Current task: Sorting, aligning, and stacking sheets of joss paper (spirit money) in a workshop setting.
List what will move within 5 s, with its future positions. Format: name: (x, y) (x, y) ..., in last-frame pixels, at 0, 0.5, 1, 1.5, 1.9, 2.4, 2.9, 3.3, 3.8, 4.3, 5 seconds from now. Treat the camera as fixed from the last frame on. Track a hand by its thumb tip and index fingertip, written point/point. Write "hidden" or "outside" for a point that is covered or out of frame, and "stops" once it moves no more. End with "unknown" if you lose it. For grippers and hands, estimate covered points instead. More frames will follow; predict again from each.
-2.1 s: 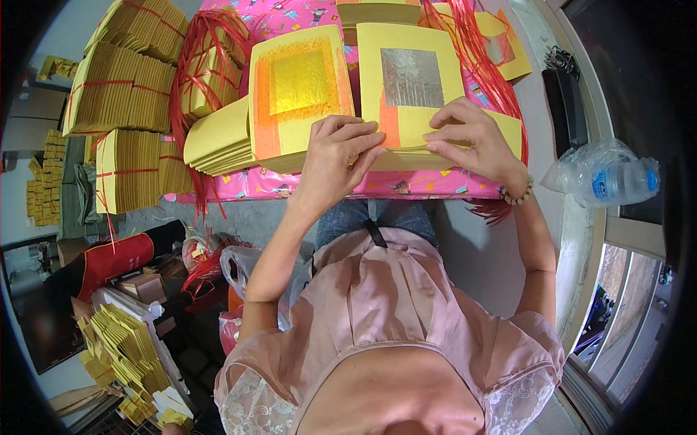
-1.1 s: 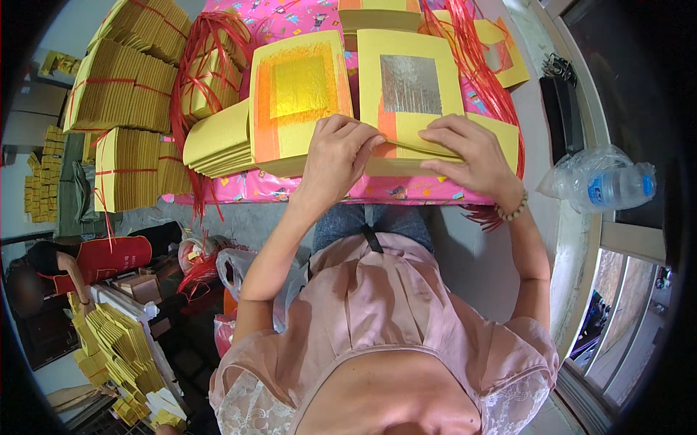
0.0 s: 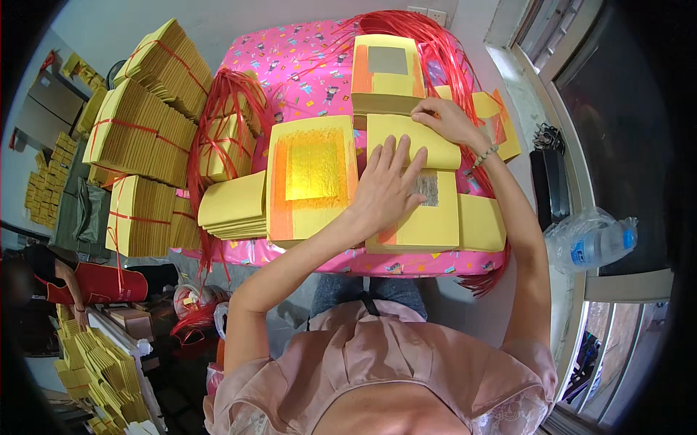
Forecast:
bunch of yellow silver-foil joss paper: (414, 142) (414, 143) (412, 144) (413, 144) (410, 145) (412, 145) (412, 141) (414, 133) (489, 190) (474, 215) (471, 217)
left hand: (421, 197)/(423, 149) (423, 195)/(422, 151) (424, 197)/(421, 153) (427, 202)/(420, 159) (424, 207)/(417, 159) (419, 205)/(405, 152) (413, 180)/(408, 142) (399, 150)/(409, 129) (478, 212)/(496, 187) (445, 278)/(469, 255) (452, 269)/(468, 240)
right hand: (415, 116)/(416, 114) (409, 119)/(406, 116) (409, 122)/(408, 117) (412, 124)/(410, 116) (425, 206)/(433, 162) (428, 204)/(432, 164) (432, 173)/(433, 157) (447, 152)/(452, 136) (514, 200)/(502, 188) (499, 217)/(499, 207) (494, 219)/(501, 208)

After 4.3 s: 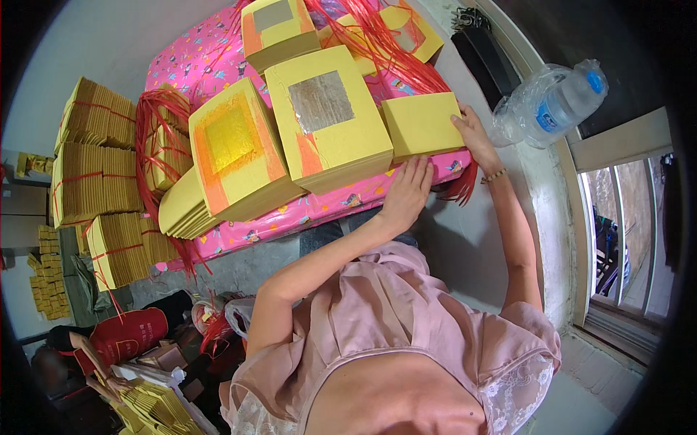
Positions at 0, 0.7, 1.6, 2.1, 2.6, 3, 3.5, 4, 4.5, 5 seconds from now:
bunch of yellow silver-foil joss paper: (424, 123) (417, 125) (422, 125) (410, 115) stops
bunch of yellow silver-foil joss paper: (325, 110) (325, 110) (325, 110) (308, 115) (305, 115) (303, 115) (303, 115) (301, 114) (297, 106) (299, 73)
left hand: (414, 196)/(428, 163) (417, 183)/(420, 148) (415, 186)/(421, 147) (364, 194)/(365, 178) (309, 180)/(300, 161) (310, 177)/(302, 163) (310, 174)/(303, 162) (310, 173)/(302, 162) (302, 156)/(295, 155) (331, 126)/(319, 80)
right hand: (450, 116)/(448, 107) (446, 120)/(450, 107) (445, 123)/(443, 111) (376, 156)/(367, 132) (370, 152)/(368, 143) (368, 146)/(368, 143) (367, 144)/(367, 142) (367, 142)/(368, 141) (362, 142)/(359, 132) (324, 51)/(330, 51)

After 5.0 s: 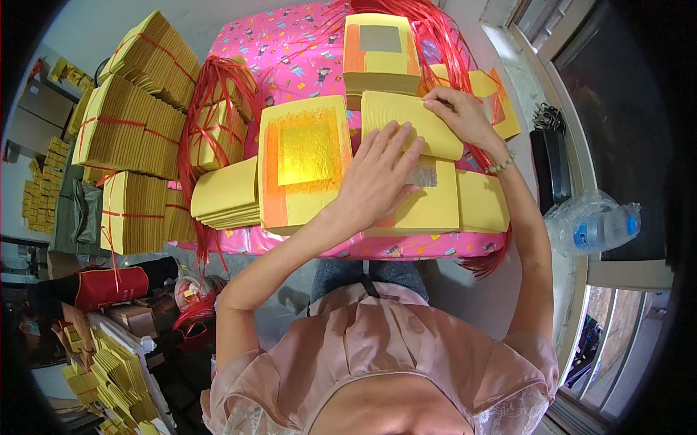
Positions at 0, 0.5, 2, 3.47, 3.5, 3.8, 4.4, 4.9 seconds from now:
bunch of yellow silver-foil joss paper: (412, 126) (409, 123) (408, 124) (407, 123) (406, 122) (406, 118) (472, 152) (474, 196)
left hand: (413, 183)/(422, 138) (418, 173)/(415, 127) (417, 172)/(421, 136) (421, 179)/(407, 130) (421, 179)/(407, 130) (412, 153)/(407, 119) (465, 181)/(490, 159) (447, 259)/(469, 235)
right hand: (427, 104)/(429, 104) (416, 95)/(417, 93) (419, 97)/(414, 87) (429, 167)/(426, 141) (429, 165)/(427, 140) (428, 151)/(427, 136) (505, 160)/(494, 146) (500, 197)/(499, 189)

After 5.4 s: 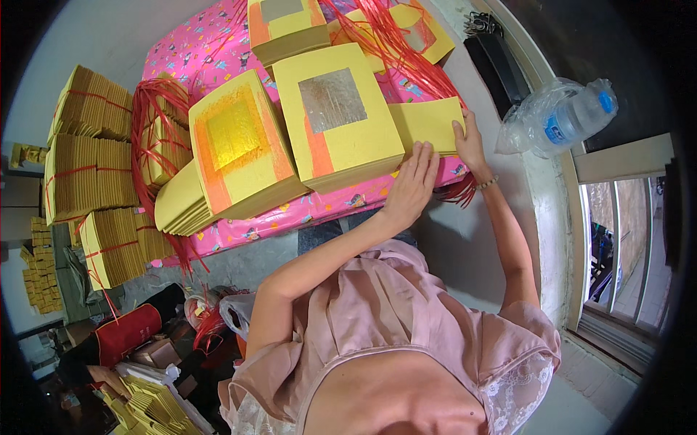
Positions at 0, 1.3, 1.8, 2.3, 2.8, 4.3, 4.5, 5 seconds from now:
bunch of yellow silver-foil joss paper: (335, 108) (320, 115) (318, 112) (318, 113) (319, 113) (321, 70) stops
left hand: (421, 188)/(437, 155) (331, 183)/(328, 161) (319, 178)/(316, 163) (319, 175)/(315, 164) (319, 175)/(315, 162) (348, 122)/(334, 72) stops
right hand: (455, 122)/(458, 111) (382, 157)/(382, 142) (379, 145)/(382, 142) (378, 143)/(382, 142) (378, 144)/(383, 143) (331, 46)/(335, 45) (327, 46)/(329, 46) (319, 51)/(319, 51)

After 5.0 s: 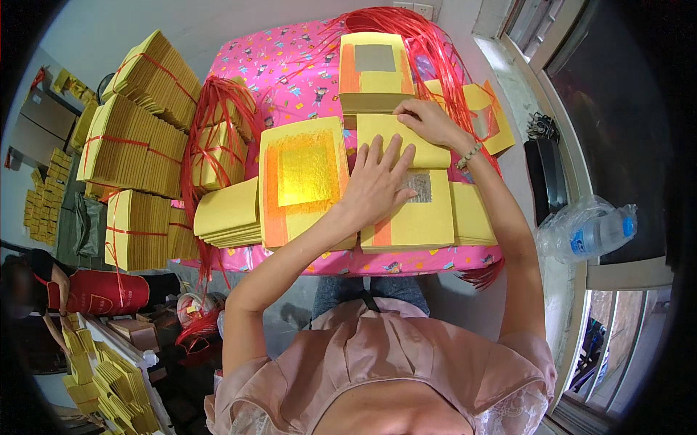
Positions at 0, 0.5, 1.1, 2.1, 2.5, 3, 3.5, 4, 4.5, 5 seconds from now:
bunch of yellow silver-foil joss paper: (403, 141) (404, 144) (403, 144) (402, 138) (435, 143) (484, 192) (476, 211) (474, 214) (475, 215) (481, 219)
left hand: (413, 192)/(410, 146) (417, 199)/(409, 152) (421, 205)/(406, 150) (398, 165)/(396, 136) (411, 160)/(430, 136) (461, 282)/(487, 266) (454, 268)/(477, 242) (448, 259)/(465, 232) (454, 261)/(469, 230) (427, 283)/(436, 266)
right hand: (400, 117)/(398, 115) (401, 119)/(399, 114) (424, 197)/(420, 162) (422, 165)/(420, 151) (478, 149)/(472, 139) (514, 200)/(509, 190) (499, 212)/(499, 204) (496, 220)/(505, 207) (500, 217)/(501, 204) (434, 243)/(436, 223)

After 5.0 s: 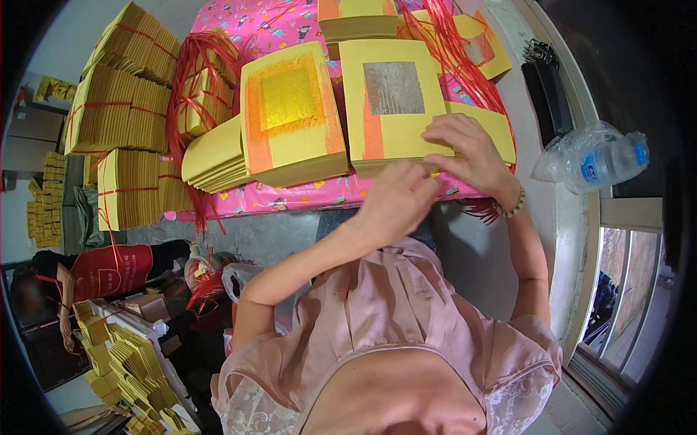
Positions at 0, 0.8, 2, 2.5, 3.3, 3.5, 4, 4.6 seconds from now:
bunch of yellow silver-foil joss paper: (394, 97) (390, 96) (388, 93) (379, 67) (387, 58) stops
left hand: (428, 204)/(436, 183) (367, 158)/(366, 143) (367, 148)/(365, 142) (364, 114)/(363, 91) (404, 108)/(396, 63) (405, 108)/(393, 63) (411, 114)/(402, 69) (414, 119)/(401, 74)
right hand: (432, 159)/(432, 137) (428, 149)/(429, 145) (429, 145)/(430, 142) (425, 96)/(426, 91) (387, 42)/(386, 39) (384, 43)/(383, 40) (383, 45)/(383, 41) (414, 110)/(411, 75)

